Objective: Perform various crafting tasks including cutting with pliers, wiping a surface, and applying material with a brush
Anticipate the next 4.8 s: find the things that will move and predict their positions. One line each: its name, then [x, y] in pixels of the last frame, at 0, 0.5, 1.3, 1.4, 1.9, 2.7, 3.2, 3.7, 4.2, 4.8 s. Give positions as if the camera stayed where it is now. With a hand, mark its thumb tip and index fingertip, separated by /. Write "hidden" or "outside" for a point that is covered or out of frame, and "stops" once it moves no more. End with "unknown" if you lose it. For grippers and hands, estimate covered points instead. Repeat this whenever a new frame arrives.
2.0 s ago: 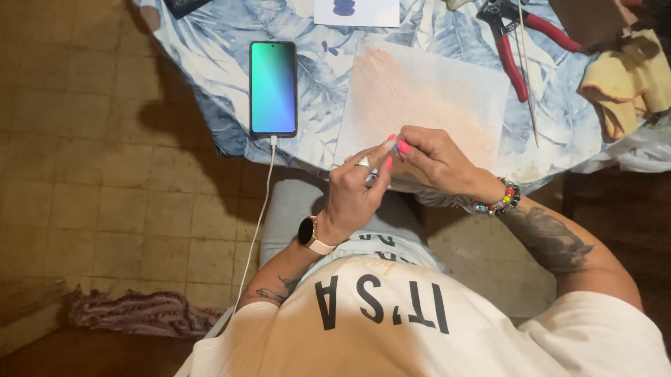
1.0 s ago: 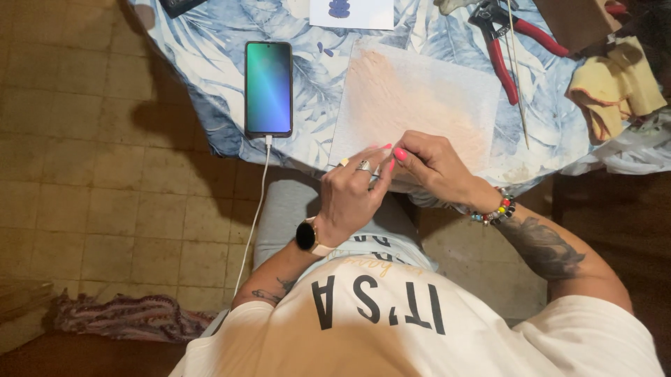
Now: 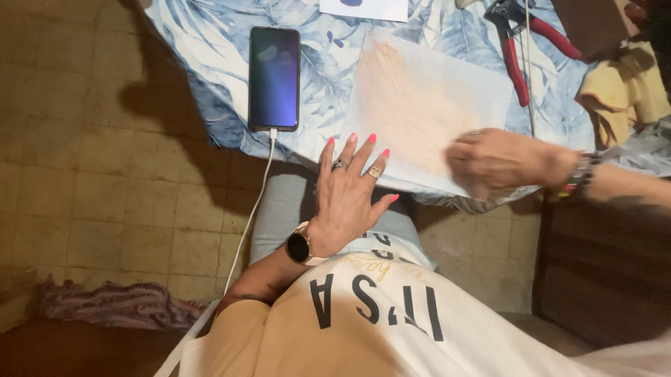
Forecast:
small blue oval piece: [409, 153] [413, 153] hidden hidden hidden hidden hidden hidden [397, 132] hidden
left hand: [396, 197]/[387, 156] [414, 171]/[415, 136] [395, 185]/[390, 160] [393, 187]/[390, 160] [404, 185]/[395, 153] [414, 159]/[404, 116] [418, 161]/[399, 112] [384, 156]/[399, 128] [380, 158]/[401, 128] [379, 162]/[404, 128]
right hand: [449, 163]/[451, 160] [417, 149]/[411, 166] [394, 118]/[401, 118] [382, 112]/[390, 116] [471, 147]/[475, 152] [417, 125]/[417, 119] [408, 129]/[407, 120] [407, 132]/[406, 123] [425, 126]/[421, 110] [400, 137]/[399, 129]

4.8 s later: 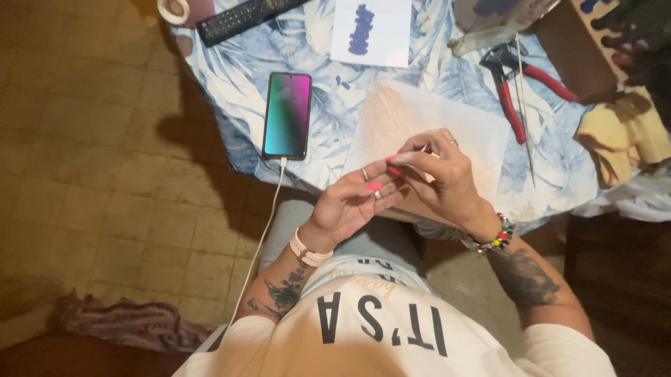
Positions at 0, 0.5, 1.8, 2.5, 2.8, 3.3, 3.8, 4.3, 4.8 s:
left hand: [374, 187]/[399, 158] [374, 141]/[389, 122] [365, 119]/[377, 111] stops
right hand: [395, 166]/[393, 158] outside outside outside stops

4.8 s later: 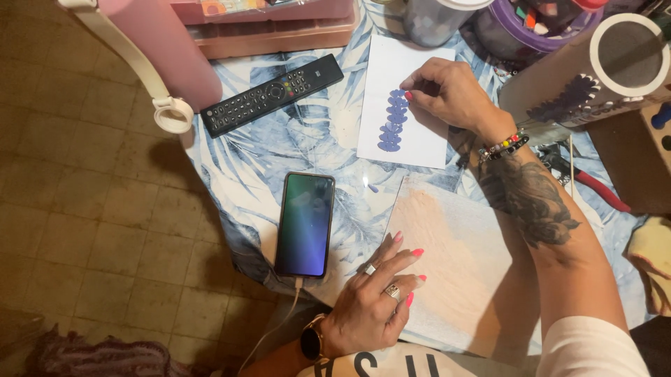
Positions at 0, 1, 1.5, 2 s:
right hand: [407, 92]/[405, 87] [407, 91]/[403, 86] [406, 92]/[403, 86] [410, 129]/[399, 133]

